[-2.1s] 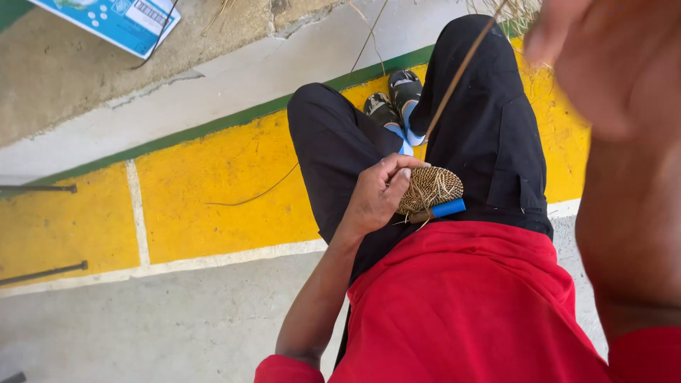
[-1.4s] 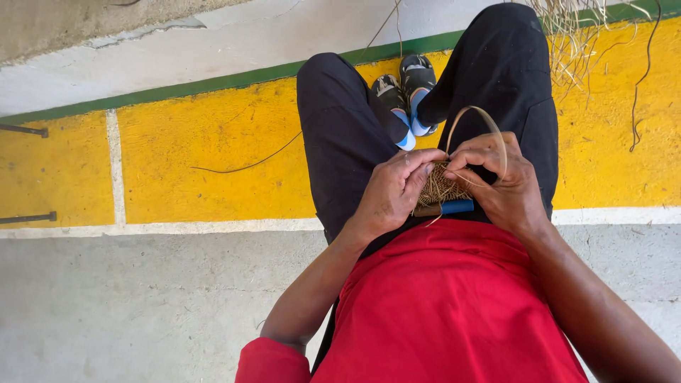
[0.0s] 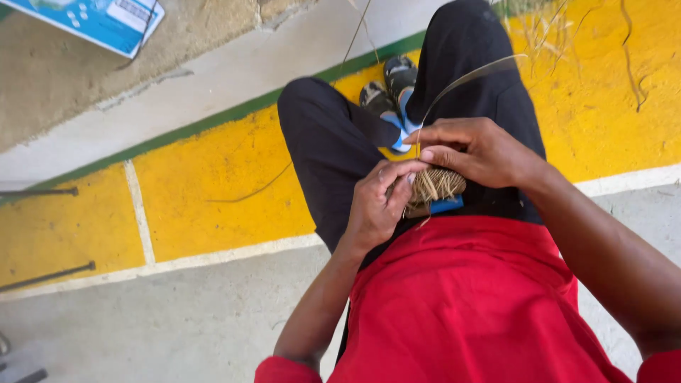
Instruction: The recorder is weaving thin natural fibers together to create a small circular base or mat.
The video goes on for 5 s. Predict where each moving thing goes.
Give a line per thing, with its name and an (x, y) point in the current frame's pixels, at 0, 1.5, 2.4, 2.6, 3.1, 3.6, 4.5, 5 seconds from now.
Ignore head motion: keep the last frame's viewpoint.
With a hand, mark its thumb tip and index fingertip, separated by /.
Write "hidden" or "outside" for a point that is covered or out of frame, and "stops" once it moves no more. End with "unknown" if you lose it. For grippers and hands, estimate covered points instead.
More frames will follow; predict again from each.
small round woven fiber base: (434, 185) (430, 205) (415, 207) (415, 211) (422, 210) (420, 210) stops
pale flat weaving strand: (452, 85) (449, 126) (403, 110) (389, 116) (371, 129) (390, 111) (394, 113) (407, 114)
thin dark wavy fiber strand: hidden (299, 301) (284, 300) (275, 283) (280, 210) (259, 256) (283, 228) (277, 231)
left hand: (409, 176)/(420, 162) (418, 222)/(415, 196) (402, 224)/(406, 235) (406, 224)/(395, 234) (416, 234)/(401, 232) (421, 227)/(399, 228) (423, 228)/(408, 229) (419, 232)/(406, 227)
right hand: (426, 148)/(413, 137) (438, 216)/(438, 200) (451, 212)/(444, 206) (447, 215)/(439, 210) (450, 210)/(443, 205) (448, 207)/(439, 203) (446, 219)/(435, 213) (444, 225)/(442, 210)

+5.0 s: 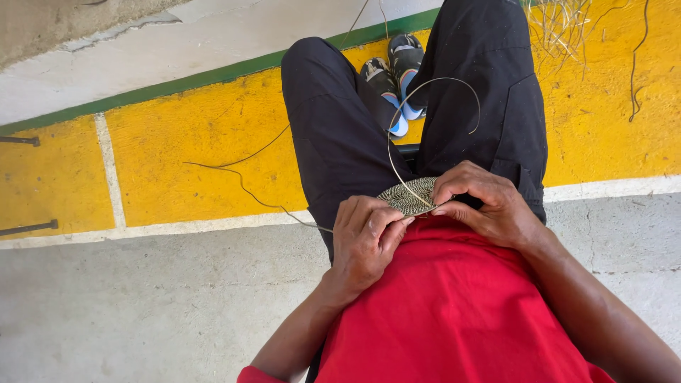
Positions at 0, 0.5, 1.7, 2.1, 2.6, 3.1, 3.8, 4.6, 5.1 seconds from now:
small round woven fiber base: (411, 197) (423, 189) (431, 173) (427, 170) (427, 173) (425, 172) (423, 176) (428, 176) (437, 179)
pale flat weaving strand: (417, 88) (418, 67) (509, 138) (446, 49) (480, 121) (467, 77) (465, 113) (474, 104) (422, 90)
thin dark wavy fiber strand: (259, 201) (259, 206) (263, 224) (275, 239) (270, 251) (271, 242) (271, 242) (277, 223) (276, 217)
left hand: (411, 219)/(399, 213) (415, 191)/(417, 175) (416, 161)/(423, 149) (418, 143)/(427, 134) (413, 146)/(429, 142) (416, 153)/(429, 138) (414, 157)/(428, 140) (406, 161)/(422, 147) (417, 168)/(434, 157)
right hand: (438, 214)/(439, 199) (437, 187)/(437, 176) (499, 134)/(494, 139) (525, 170)/(521, 158) outside/(651, 112) (447, 160)/(447, 155) (435, 159)/(435, 152) (441, 83)/(432, 77) (421, 6)/(439, 35)

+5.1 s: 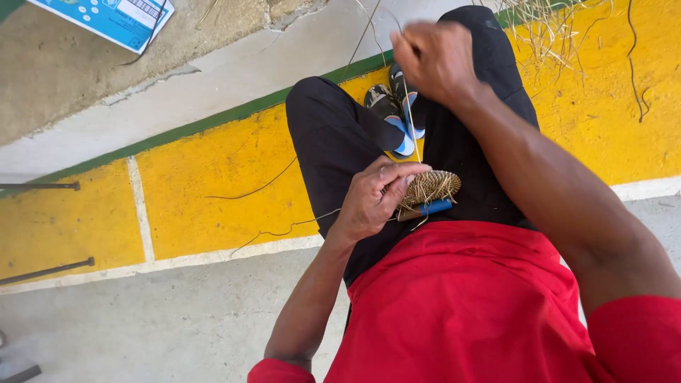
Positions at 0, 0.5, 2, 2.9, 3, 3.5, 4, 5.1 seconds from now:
small round woven fiber base: (429, 188) (421, 188) (421, 191) (430, 190) (428, 188) (422, 189) (416, 190) (411, 194)
pale flat weaving strand: (409, 110) (442, 69) (451, 219) (415, 173) (396, 143) (401, 97) (419, 111) (437, 208)
thin dark wavy fiber strand: (282, 234) (274, 239) (274, 236) (282, 228) (283, 231) (279, 235) (274, 245) (270, 244)
left hand: (409, 179)/(423, 168) (404, 171)/(409, 160) (403, 187)/(412, 173) (404, 182)/(416, 170) (405, 182)/(416, 171) (398, 178)/(401, 160) (399, 178)/(406, 166) (398, 184)/(406, 167)
right hand: (397, 38)/(418, 60) (493, 23)/(481, 18) (426, 167)/(417, 162) (395, 128)/(416, 133) (379, 98)/(399, 105) (402, 3)/(401, 25) (429, 174)/(430, 161) (422, 186)/(414, 174)

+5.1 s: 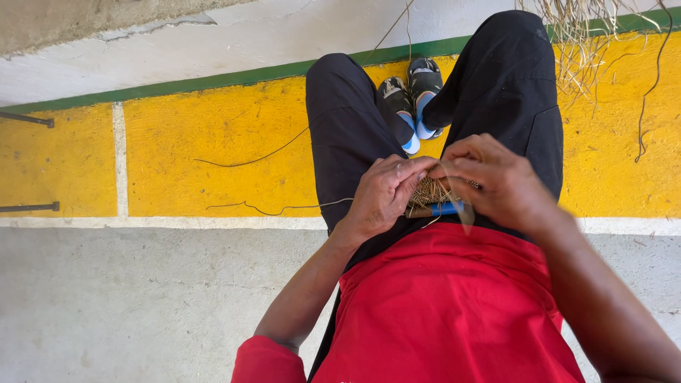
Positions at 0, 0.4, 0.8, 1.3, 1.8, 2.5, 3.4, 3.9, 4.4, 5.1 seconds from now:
small round woven fiber base: (434, 189) (446, 199) (447, 196) (452, 191) (461, 185) (440, 210) (428, 209) (430, 204) (427, 203) (452, 210)
pale flat weaving strand: (460, 207) (453, 243) (437, 246) (438, 186) (421, 114) (476, 120) (471, 130) (468, 131) (468, 128) (468, 122)
thin dark wavy fiber strand: (277, 214) (278, 205) (282, 206) (288, 197) (305, 184) (299, 204) (281, 236) (251, 272) (280, 289) (270, 300)
left hand: (422, 177)/(434, 160) (424, 194)/(441, 181) (423, 190)/(438, 180) (424, 178)/(439, 168) (438, 182)/(452, 172) (419, 230)/(416, 213) (424, 233)/(409, 240) (429, 221)/(410, 222) (441, 222)/(413, 226) (445, 213)/(448, 199)
right hand: (448, 183)/(444, 169) (439, 176)/(427, 169) (432, 158)/(428, 156) (427, 119)/(442, 129) outside (467, 223)/(463, 212) (457, 232)/(455, 221) (460, 224)/(459, 213) (464, 223)/(460, 214) (465, 213)/(465, 204)

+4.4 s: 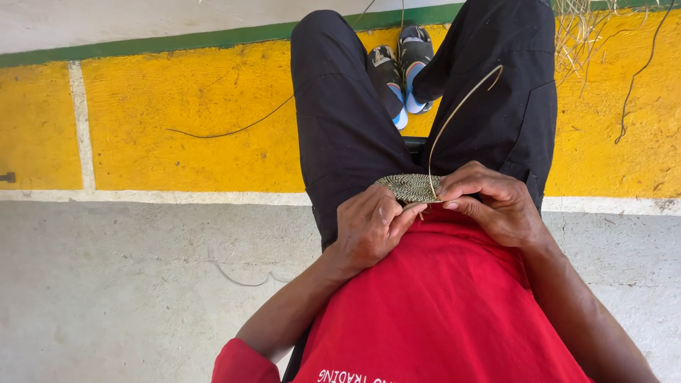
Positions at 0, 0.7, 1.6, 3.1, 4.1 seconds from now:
small round woven fiber base: (411, 188) (436, 196) (435, 178) (431, 176) (444, 181)
pale flat weaving strand: (455, 109) (456, 101) (537, 141) (456, 203) (437, 152)
thin dark wavy fiber strand: (255, 284) (244, 297) (236, 303) (247, 292) hidden
left hand: (425, 209)/(396, 214) (430, 200)/(433, 186) (428, 165)/(442, 150) (422, 160)/(439, 147) (419, 165)/(439, 155)
right hand: (448, 208)/(444, 199) (449, 199)/(450, 189) outside/(676, 174) (447, 176)/(447, 162) (449, 88)/(461, 106)

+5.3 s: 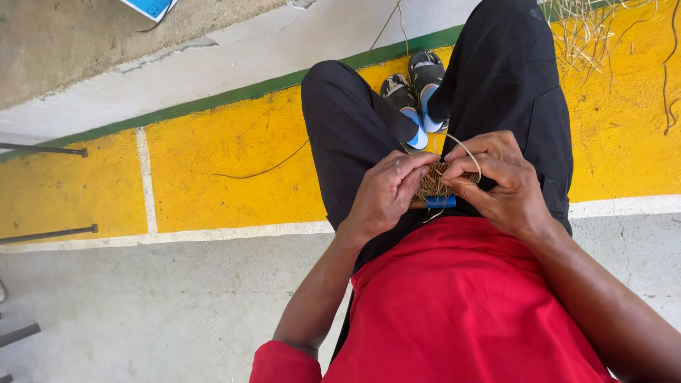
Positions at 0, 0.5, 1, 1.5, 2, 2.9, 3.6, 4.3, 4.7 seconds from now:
small round woven fiber base: (434, 182) (434, 185) (449, 188) (447, 184) (453, 184) (428, 199) (429, 200) (437, 201) (436, 204)
pale flat weaving strand: (465, 148) (451, 174) (445, 216) (457, 192) (425, 137) (490, 114) (470, 105) (460, 85) (433, 172)
thin dark wavy fiber strand: hidden (286, 281) (294, 272) (291, 271) (298, 277) (287, 248) (262, 227) (225, 173) (260, 154)
left hand: (424, 170)/(434, 154) (424, 180)/(434, 163) (425, 184)/(438, 171) (423, 174)/(436, 162) (428, 179)/(442, 167) (410, 228)/(398, 202) (412, 216)/(410, 208) (422, 204)/(418, 200) (425, 205)/(423, 198)
right hand: (448, 181)/(449, 172) (443, 182)/(448, 175) (437, 170)/(429, 159) (441, 148)/(431, 137) (411, 77)/(427, 81) (460, 221)/(451, 206) (460, 213)/(454, 201) (468, 209)/(454, 199) (470, 213)/(454, 203)

